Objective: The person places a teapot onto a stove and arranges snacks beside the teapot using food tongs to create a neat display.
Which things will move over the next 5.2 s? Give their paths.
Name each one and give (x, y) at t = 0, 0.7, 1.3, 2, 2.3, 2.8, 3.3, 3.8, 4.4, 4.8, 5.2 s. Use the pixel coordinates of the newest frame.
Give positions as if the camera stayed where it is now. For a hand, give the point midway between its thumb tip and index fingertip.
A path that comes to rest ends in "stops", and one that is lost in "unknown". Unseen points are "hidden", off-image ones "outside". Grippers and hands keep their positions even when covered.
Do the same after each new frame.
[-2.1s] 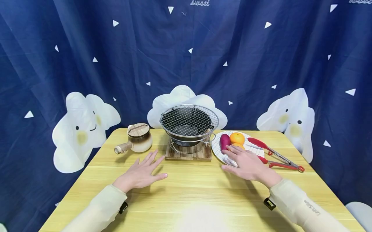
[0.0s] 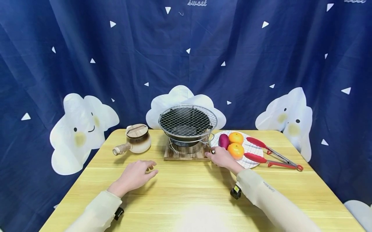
left hand: (156, 169) (155, 169) (148, 165) (132, 146) (130, 141) (126, 139) (122, 139) (121, 141) (122, 146) (124, 148) (125, 148)

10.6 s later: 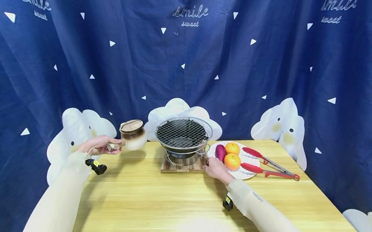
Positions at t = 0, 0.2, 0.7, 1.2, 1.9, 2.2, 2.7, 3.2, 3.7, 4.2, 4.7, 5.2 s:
brown and cream ceramic teapot with side handle: (133, 135) (133, 131) (136, 123) (139, 117) (149, 110) (155, 109) (163, 109) (168, 110) (174, 111) (176, 113) stops
left hand: (120, 145) (119, 140) (123, 131) (125, 124) (135, 116) (141, 114) (149, 113) (155, 113) (161, 114) (162, 116) stops

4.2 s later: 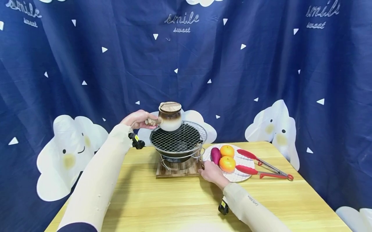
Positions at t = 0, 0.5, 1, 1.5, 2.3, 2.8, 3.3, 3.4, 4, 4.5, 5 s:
left hand: (156, 120) (156, 121) (155, 122) (156, 122) (149, 119) (143, 118) (135, 128) (132, 130) (129, 144) (133, 154) (137, 161)

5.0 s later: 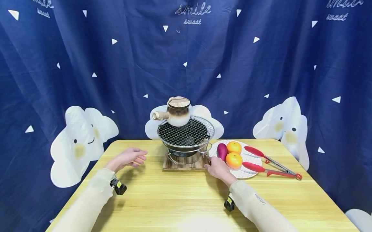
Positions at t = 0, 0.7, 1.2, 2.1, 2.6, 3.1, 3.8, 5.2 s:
left hand: (145, 154) (152, 160) (159, 161) (164, 163) stops
right hand: (205, 166) (205, 165) (205, 166) (205, 165) (205, 164) (205, 165) (209, 162) (242, 168)

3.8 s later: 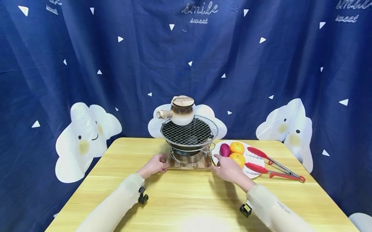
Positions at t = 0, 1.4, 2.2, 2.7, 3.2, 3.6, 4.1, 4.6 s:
right hand: (212, 161) (245, 168) (258, 168) (263, 166) (267, 167) (268, 168) stops

